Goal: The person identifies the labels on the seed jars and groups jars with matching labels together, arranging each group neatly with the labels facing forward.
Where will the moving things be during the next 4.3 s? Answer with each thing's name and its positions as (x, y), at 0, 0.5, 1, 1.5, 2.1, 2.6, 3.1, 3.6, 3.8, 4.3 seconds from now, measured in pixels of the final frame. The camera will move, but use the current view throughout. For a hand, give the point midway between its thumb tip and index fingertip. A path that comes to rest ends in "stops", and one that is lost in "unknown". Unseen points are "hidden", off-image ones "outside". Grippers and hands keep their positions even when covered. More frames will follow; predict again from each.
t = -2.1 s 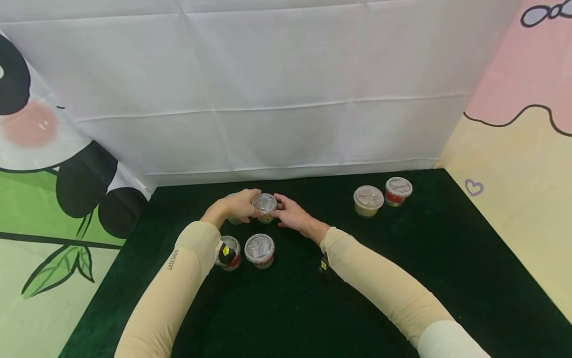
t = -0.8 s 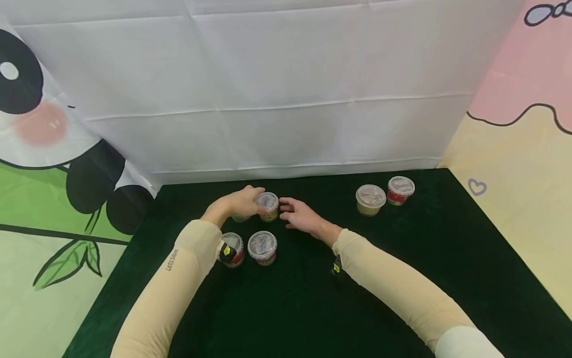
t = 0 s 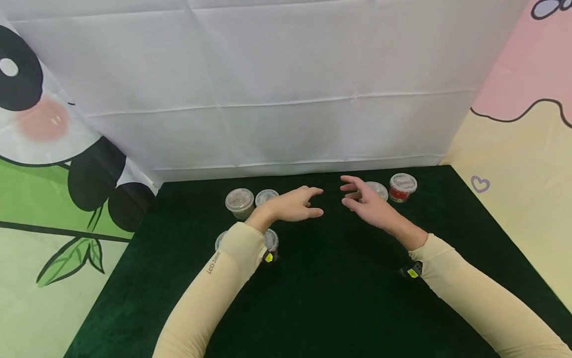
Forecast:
large seed jar with yellow label: (377, 193) (377, 193) (373, 197) (373, 197) (373, 197) (370, 190) (361, 177) (345, 176) (341, 174) (334, 178)
left hand: (315, 201) (355, 198) (358, 202) (360, 204) (360, 205) (357, 201) (346, 185) (325, 176) (321, 175) (314, 177)
right hand: (334, 188) (383, 190) (382, 199) (380, 198) (378, 198) (376, 192) (367, 183) (352, 181) (348, 181) (342, 183)

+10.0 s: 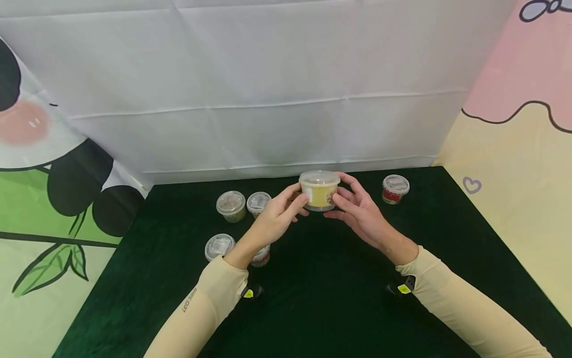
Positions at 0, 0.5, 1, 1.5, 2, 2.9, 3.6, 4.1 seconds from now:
large seed jar with yellow label: (319, 191) (315, 191) (310, 190) (309, 192) (308, 191) (308, 191) (306, 193) (304, 194)
left hand: (298, 190) (300, 193) (292, 189) (291, 190) (290, 190) (289, 189) (288, 191) (286, 196)
right hand: (326, 183) (322, 182) (320, 184) (318, 186) (318, 186) (318, 186) (316, 188) (312, 189)

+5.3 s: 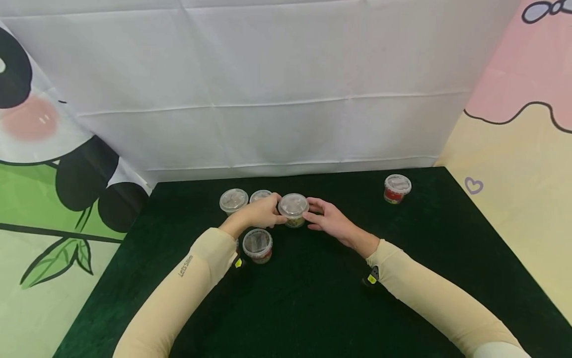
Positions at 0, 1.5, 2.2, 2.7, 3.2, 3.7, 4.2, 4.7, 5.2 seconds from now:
left hand: (277, 210) (275, 211) (275, 204) (304, 190) (362, 200) (385, 195) stops
right hand: (297, 206) (291, 198) (291, 200) (314, 188) (377, 179) (398, 186) stops

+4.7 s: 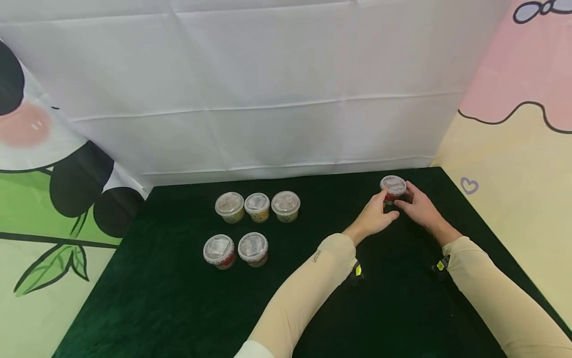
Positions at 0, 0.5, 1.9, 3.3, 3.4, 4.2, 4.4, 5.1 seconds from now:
seed jar with red label: (392, 189) (392, 189) (366, 179) (307, 204) (305, 206) (307, 208) stops
left hand: (383, 198) (382, 197) (357, 184) (291, 202) (289, 204) (291, 206) (291, 205) (300, 209)
right hand: (390, 189) (390, 190) (371, 178) (314, 201) stops

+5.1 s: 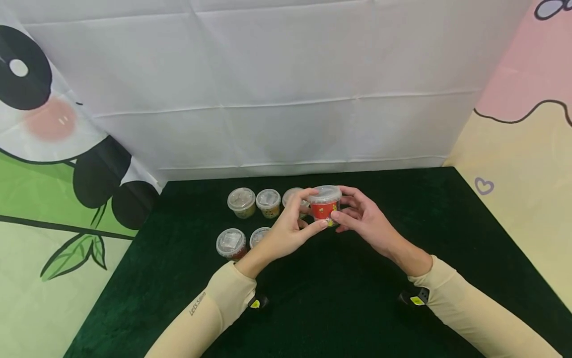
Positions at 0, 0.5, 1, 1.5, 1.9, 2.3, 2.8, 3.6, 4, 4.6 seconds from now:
seed jar with red label: (324, 204) (326, 204) (327, 201) (328, 202) (327, 200) (324, 201) (321, 204) (319, 204) (320, 203) (311, 208)
left hand: (312, 206) (315, 204) (310, 197) (313, 197) (305, 193) (303, 196) (299, 197) (299, 198) (298, 197) (290, 202)
right hand: (327, 199) (328, 198) (329, 196) (330, 195) (330, 192) (327, 194) (323, 196) (324, 196) (323, 196) (315, 201)

